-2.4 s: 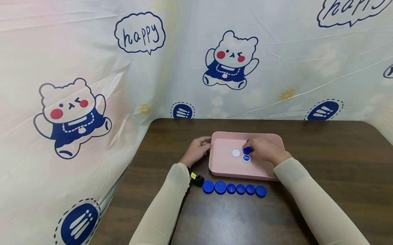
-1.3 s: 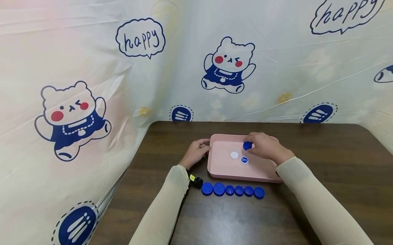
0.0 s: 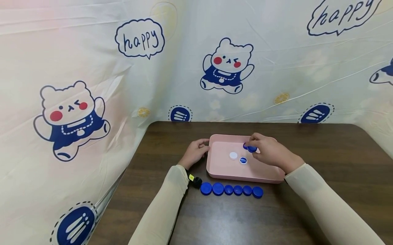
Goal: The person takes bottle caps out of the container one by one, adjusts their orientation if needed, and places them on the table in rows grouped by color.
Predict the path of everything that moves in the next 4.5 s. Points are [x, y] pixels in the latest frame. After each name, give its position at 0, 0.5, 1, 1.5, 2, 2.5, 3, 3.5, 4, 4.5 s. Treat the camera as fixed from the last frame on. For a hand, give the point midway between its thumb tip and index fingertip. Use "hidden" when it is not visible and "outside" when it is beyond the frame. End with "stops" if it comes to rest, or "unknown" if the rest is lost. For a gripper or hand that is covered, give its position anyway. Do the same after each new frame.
large blue bottle cap: [252, 149] [252, 153] [255, 156] [258, 159] [261, 163] [264, 166] [265, 170] [266, 171] [267, 174] [268, 176]
right hand: [242, 151] [243, 155] [246, 159] [250, 163] [253, 166] [255, 169] [256, 172] [257, 173] [258, 176] [259, 178]

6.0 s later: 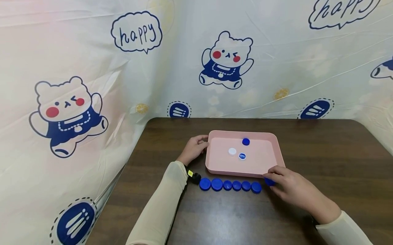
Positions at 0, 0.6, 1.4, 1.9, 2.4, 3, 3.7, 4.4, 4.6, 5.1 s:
large blue bottle cap: [270, 181] [270, 185] [268, 189] stops
right hand: [262, 183] [262, 187] [260, 190] [261, 190] [260, 190] [260, 190] [260, 191] [263, 191] [262, 190] [263, 186]

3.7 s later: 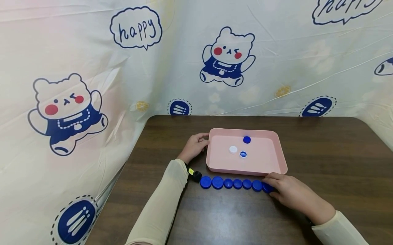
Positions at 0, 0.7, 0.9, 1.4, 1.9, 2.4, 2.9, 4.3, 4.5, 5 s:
right hand: [261, 189] [264, 189] [264, 189] [264, 185] [264, 181] [260, 172] [258, 164] [249, 145] [247, 145] [246, 141]

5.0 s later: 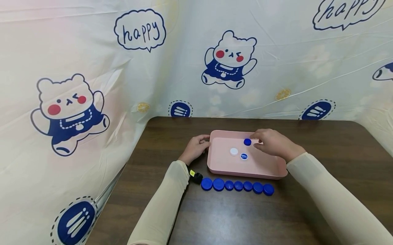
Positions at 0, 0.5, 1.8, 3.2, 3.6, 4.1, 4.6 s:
right hand: [247, 143] [243, 143] [240, 143] [239, 145] [239, 146] [239, 145] [240, 143]

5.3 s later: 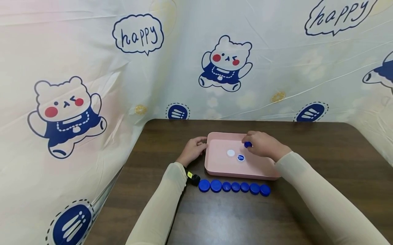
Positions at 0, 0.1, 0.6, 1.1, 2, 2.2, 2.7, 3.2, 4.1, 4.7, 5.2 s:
small dark blue bottle cap: [248, 144] [249, 145] [252, 147] [252, 149] [255, 153] [255, 154] [260, 159] [261, 163] [265, 170] [269, 174] [272, 180]
right hand: [239, 147] [239, 147] [242, 149] [243, 152] [246, 155] [247, 157] [251, 162] [252, 167] [256, 174] [260, 177] [263, 184]

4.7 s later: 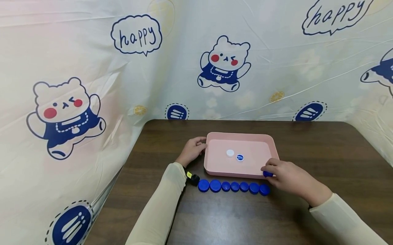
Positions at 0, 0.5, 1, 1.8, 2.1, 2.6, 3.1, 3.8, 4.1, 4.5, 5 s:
small dark blue bottle cap: [268, 174] [271, 180] [275, 183] [276, 187] [276, 188] [276, 189] stops
right hand: [259, 176] [262, 183] [266, 186] [268, 190] [269, 191] [268, 192] [268, 192] [267, 192] [267, 192] [268, 191] [268, 186]

